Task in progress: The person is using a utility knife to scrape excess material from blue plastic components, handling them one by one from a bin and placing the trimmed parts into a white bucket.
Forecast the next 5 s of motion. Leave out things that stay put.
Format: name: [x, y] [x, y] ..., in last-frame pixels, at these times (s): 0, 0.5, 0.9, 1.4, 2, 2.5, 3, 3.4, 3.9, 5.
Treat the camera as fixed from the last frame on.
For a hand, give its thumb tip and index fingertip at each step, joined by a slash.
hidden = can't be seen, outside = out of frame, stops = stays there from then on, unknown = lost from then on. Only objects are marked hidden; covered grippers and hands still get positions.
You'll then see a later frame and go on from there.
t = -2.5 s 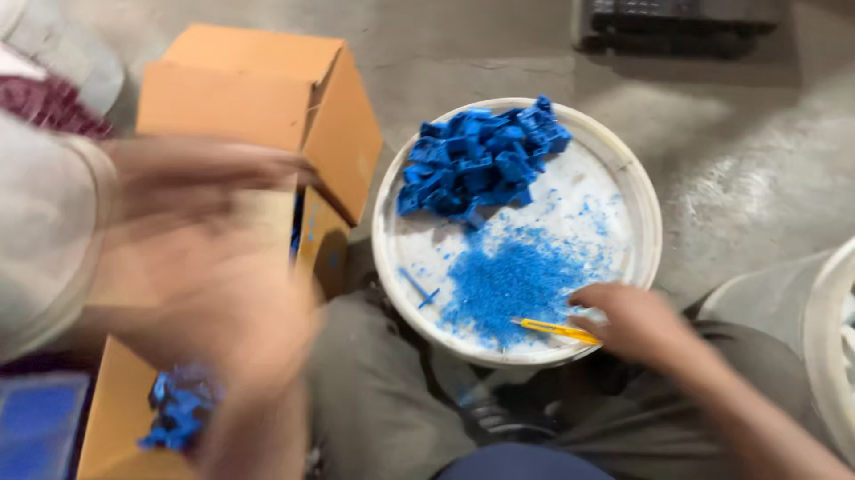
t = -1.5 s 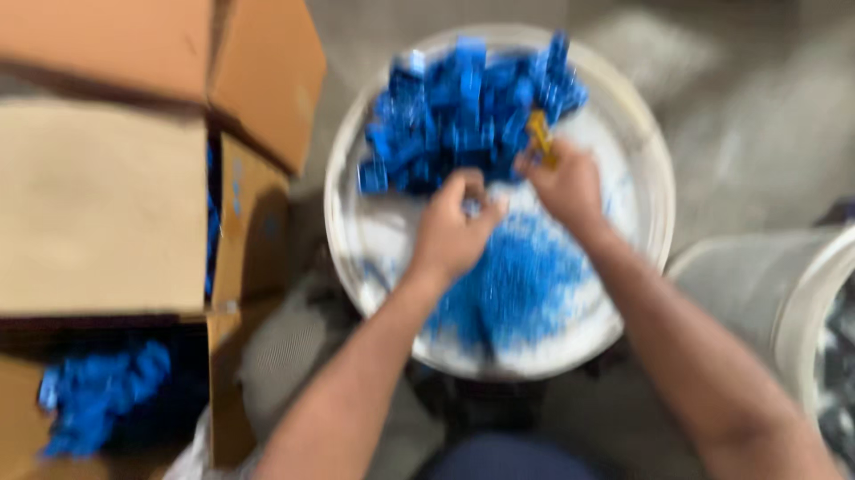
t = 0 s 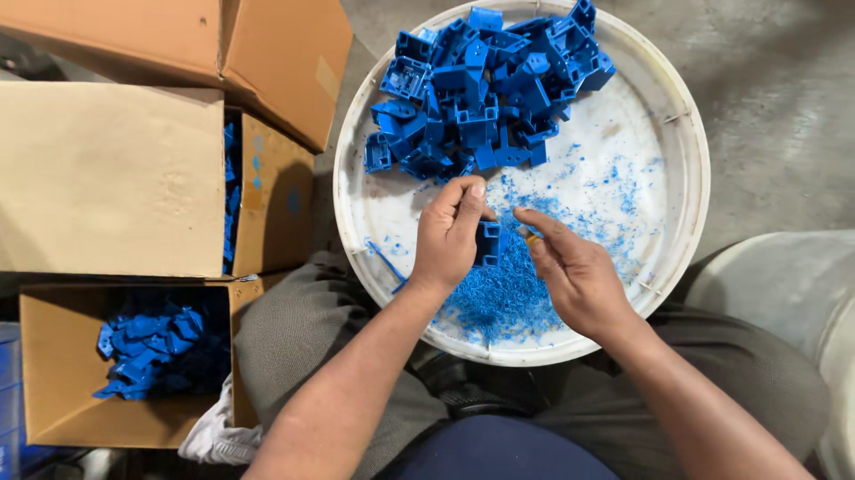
yellow utility knife: [532, 239] [534, 247] [532, 252] [530, 254] [526, 262] [554, 279] [556, 276] [547, 243] [538, 248] [532, 256]
blue plastic component: [486, 241] [498, 256] [498, 260] [497, 262] [497, 265] [495, 261] [498, 254] [499, 245] stops
left hand: [480, 191]/[490, 193] [496, 206]/[498, 203] [495, 213]/[498, 207] [492, 217]/[495, 210] [491, 221]/[494, 211] [490, 218]/[492, 209] [493, 210]/[488, 207] [482, 204]/[500, 224] [480, 206]/[505, 228] [489, 209]/[505, 234]
right hand: [536, 251]/[524, 220] [490, 301]/[518, 237] [487, 300]/[521, 251] [485, 300]/[524, 253] [482, 297]/[528, 264] [480, 297]/[533, 287] [491, 288]/[536, 290] [508, 269]/[529, 242] [493, 283]/[539, 258] [492, 280]/[532, 262]

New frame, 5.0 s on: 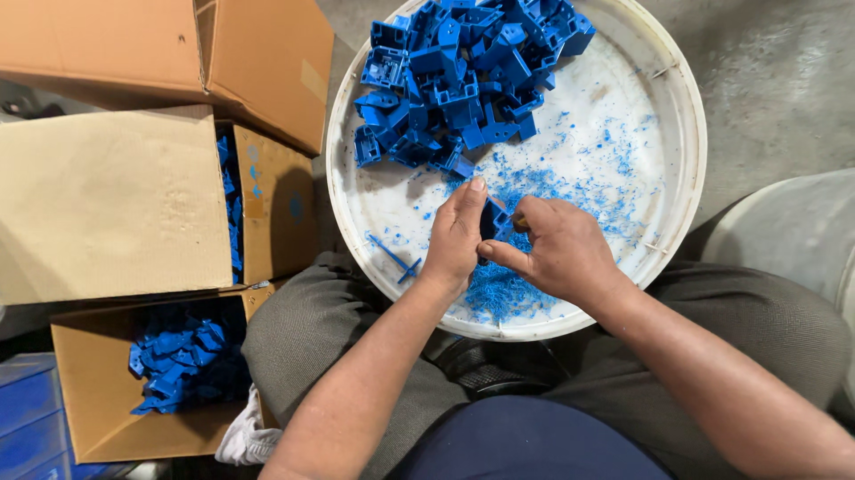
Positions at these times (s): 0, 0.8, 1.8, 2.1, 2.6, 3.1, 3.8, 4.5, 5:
left hand: [475, 182]/[494, 205] [467, 183]/[475, 215] [476, 185]/[480, 215] [470, 182]/[475, 212] [478, 189]/[480, 198] [484, 208]/[479, 199] [480, 189]/[483, 195] [489, 192]/[489, 215] [492, 190]/[487, 215]
right hand: [484, 252]/[523, 229] [487, 252]/[525, 220] [492, 244]/[529, 228] [489, 244]/[523, 239] [491, 245]/[524, 223] [487, 245]/[529, 243] [488, 239]/[523, 218] [482, 280]/[519, 225] [480, 276]/[516, 225]

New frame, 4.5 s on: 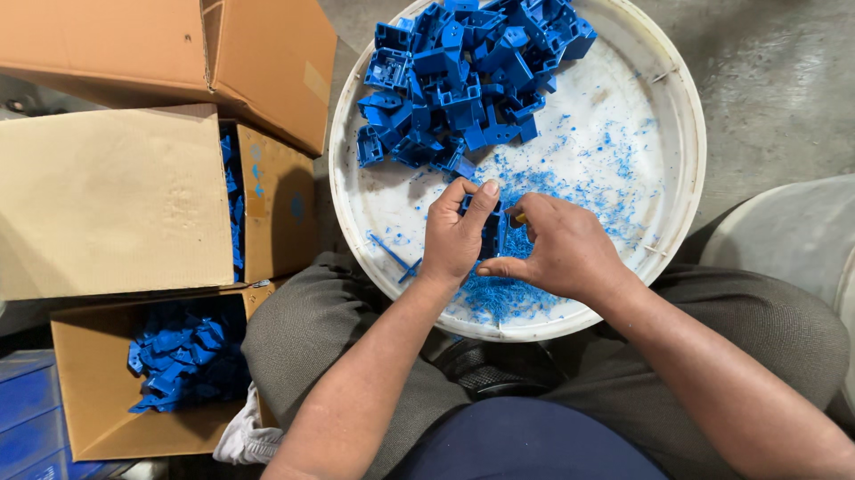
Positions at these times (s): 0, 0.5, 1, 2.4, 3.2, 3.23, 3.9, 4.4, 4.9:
yellow utility knife: [521, 217] [518, 223] [518, 221] [518, 231] [515, 235] [515, 235] [521, 218] [523, 225] [529, 213]
blue plastic component: [488, 225] [489, 227] [491, 226] [488, 219] [483, 220] [483, 220] [485, 206] stops
left hand: [491, 187]/[491, 211] [494, 185]/[489, 210] [496, 180]/[491, 207] [494, 179]/[490, 203] [484, 176]/[486, 201] [483, 176]/[486, 200] [451, 176]/[463, 183] [452, 177]/[465, 182] [474, 175]/[471, 182]
right hand: [483, 276]/[521, 221] [481, 272]/[518, 221] [480, 271]/[518, 222] [479, 263]/[522, 234] [475, 267]/[523, 242] [475, 267]/[523, 244] [483, 240]/[524, 230] [488, 232]/[524, 237] [489, 245]/[522, 219]

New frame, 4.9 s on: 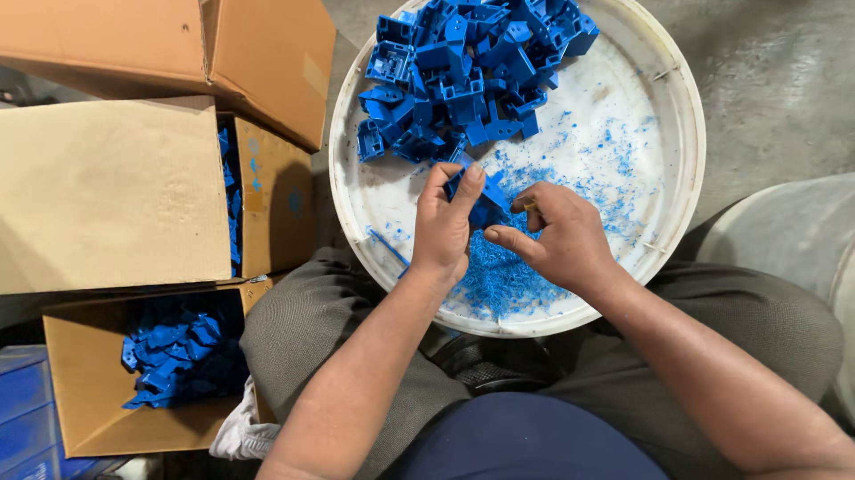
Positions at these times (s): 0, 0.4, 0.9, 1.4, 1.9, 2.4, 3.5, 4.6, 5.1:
yellow utility knife: [529, 208] [519, 215] [519, 213] [527, 211] [545, 214] [547, 217] [548, 191] [461, 196] [462, 190]
blue plastic component: [485, 199] [486, 201] [485, 203] [481, 200] [487, 214] [489, 216] [491, 217] [414, 186] [383, 173]
left hand: [473, 171]/[471, 177] [474, 169]/[475, 182] [480, 168]/[479, 183] [482, 165]/[479, 185] [497, 180]/[490, 197] stops
right hand: [489, 240]/[521, 214] [482, 243]/[524, 224] [489, 239]/[522, 218] [487, 243]/[519, 218] [480, 259]/[518, 223] [481, 254]/[530, 241] [520, 202]/[522, 195] [455, 219]/[450, 180] [448, 209]/[450, 181]

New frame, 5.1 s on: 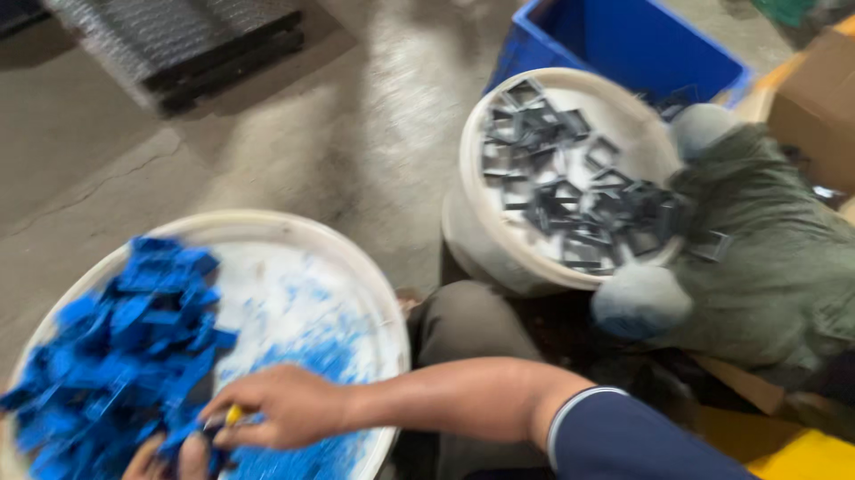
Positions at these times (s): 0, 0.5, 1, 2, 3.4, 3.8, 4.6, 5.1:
yellow utility knife: [231, 416] [294, 372] [300, 387] [303, 394] [307, 400] [326, 385] [302, 373] [303, 372]
blue plastic component: [184, 447] [280, 397] [290, 405] [293, 405] [287, 404] [286, 401] [293, 399] [295, 394]
left hand: [207, 436]/[171, 431] [261, 382]/[266, 374] [266, 374]/[268, 373] [267, 371]/[268, 375] [259, 373]/[261, 378] [256, 374]/[258, 380] [256, 384]/[281, 382] [259, 380]/[284, 380]
right hand: [226, 442]/[217, 417] [284, 409]/[274, 378] [302, 444]/[302, 388] [295, 442]/[310, 395] [289, 441]/[318, 397] [291, 439]/[320, 404] [296, 424]/[305, 372] [304, 434]/[305, 370]

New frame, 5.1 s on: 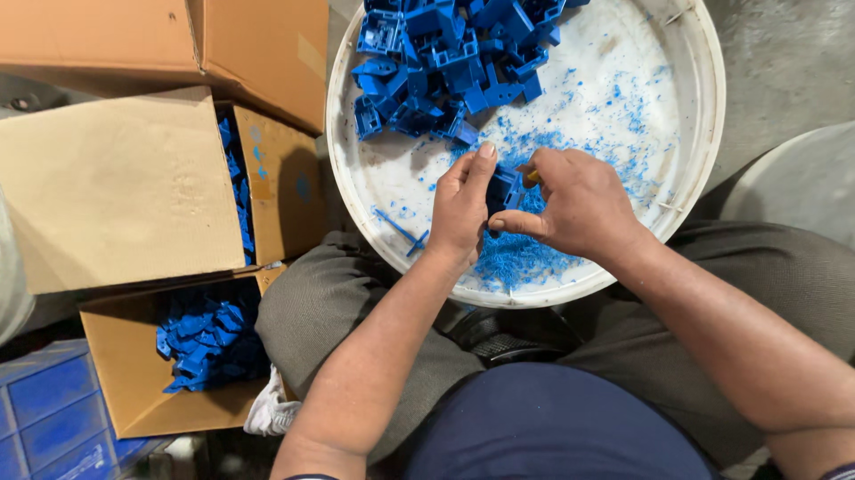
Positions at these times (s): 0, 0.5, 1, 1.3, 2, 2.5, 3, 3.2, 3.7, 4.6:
yellow utility knife: [532, 176] [526, 180] [522, 185] [524, 189] [529, 199] [532, 179] [560, 196] [533, 202] [522, 182] [515, 189]
blue plastic component: [502, 189] [500, 192] [498, 192] [501, 190] [498, 179] [497, 156] [494, 163] [490, 160] [491, 183] [491, 186]
left hand: [484, 148]/[500, 168] [484, 148]/[496, 173] [486, 146]/[496, 175] [491, 145]/[495, 180] [483, 139]/[489, 164] [493, 172]/[486, 169] [494, 174]/[487, 172] [491, 164]/[485, 168] [484, 139]/[491, 168] [484, 136]/[490, 171]
right hand: [494, 232]/[530, 175] [488, 234]/[528, 181] [485, 231]/[528, 192] [485, 231]/[529, 195] [499, 207]/[544, 210] [496, 203]/[536, 190] [501, 201]/[539, 202] [498, 204]/[534, 201] [490, 225]/[522, 185] [484, 232]/[521, 189]

